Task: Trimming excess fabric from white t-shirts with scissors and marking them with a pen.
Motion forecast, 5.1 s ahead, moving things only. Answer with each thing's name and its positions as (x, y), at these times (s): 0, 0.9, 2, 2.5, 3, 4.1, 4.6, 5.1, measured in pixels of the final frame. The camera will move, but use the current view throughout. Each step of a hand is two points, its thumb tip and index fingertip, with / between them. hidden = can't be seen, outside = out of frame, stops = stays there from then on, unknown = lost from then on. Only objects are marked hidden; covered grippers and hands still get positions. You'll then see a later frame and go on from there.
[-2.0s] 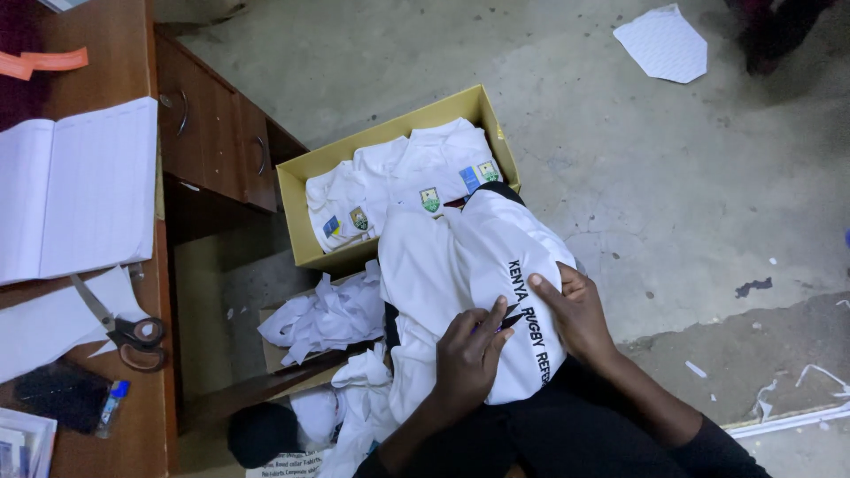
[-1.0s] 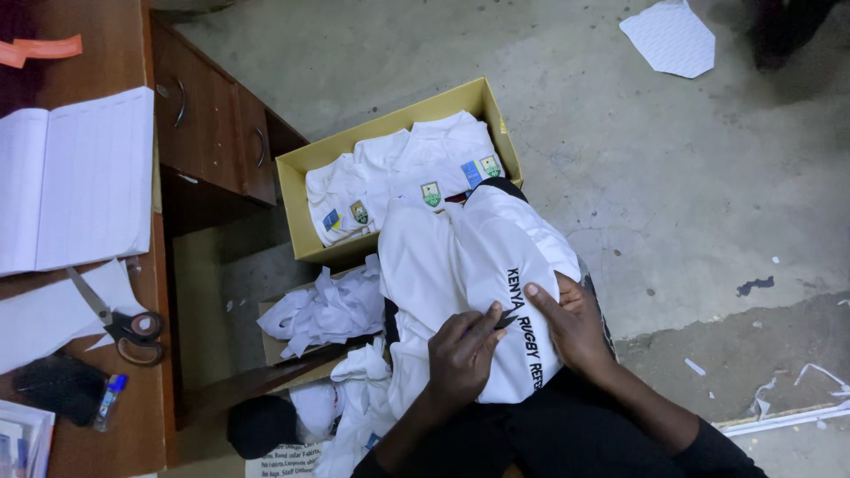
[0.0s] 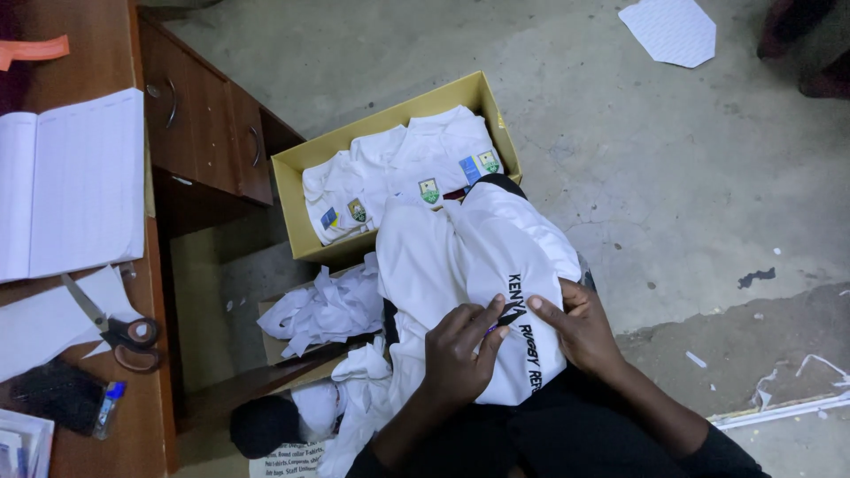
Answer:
small purple thread snips with black blades: (502, 317) (501, 322) (493, 329) (491, 326) (496, 319) (534, 351) (497, 318) (501, 313)
left hand: (504, 325)/(501, 296) (507, 325)/(505, 296) (499, 331)/(497, 303) (496, 331)/(499, 303) (495, 325)/(497, 301) (537, 355)/(538, 329) (507, 318)/(503, 291) (506, 318)/(504, 292)

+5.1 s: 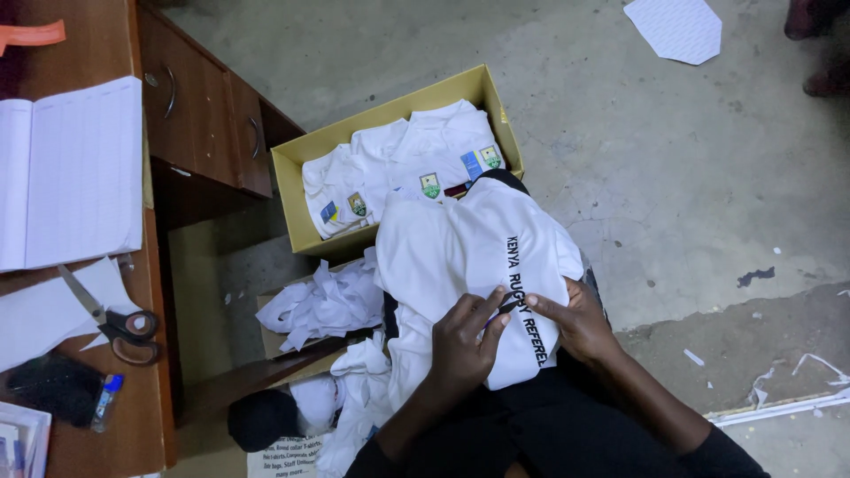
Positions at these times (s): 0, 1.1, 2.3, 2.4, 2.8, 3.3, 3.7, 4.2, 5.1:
small purple thread snips with black blades: (502, 308) (510, 329) (511, 324) (511, 325) (479, 314) (493, 334) (480, 315) (452, 277) (502, 326)
left hand: (507, 314)/(506, 288) (515, 330)/(515, 307) (515, 329)/(518, 309) (515, 329)/(517, 306) (493, 311)/(491, 286) (499, 335)/(496, 308) (478, 332)/(494, 319) (471, 279)/(472, 254) (520, 338)/(538, 334)
right hand: (519, 295)/(526, 295) (531, 281)/(531, 294) (525, 280)/(526, 300) (527, 283)/(530, 305) (521, 310)/(518, 295) (515, 297)/(509, 301) (521, 376)/(500, 351) (519, 350)/(506, 335) (494, 240)/(502, 244)

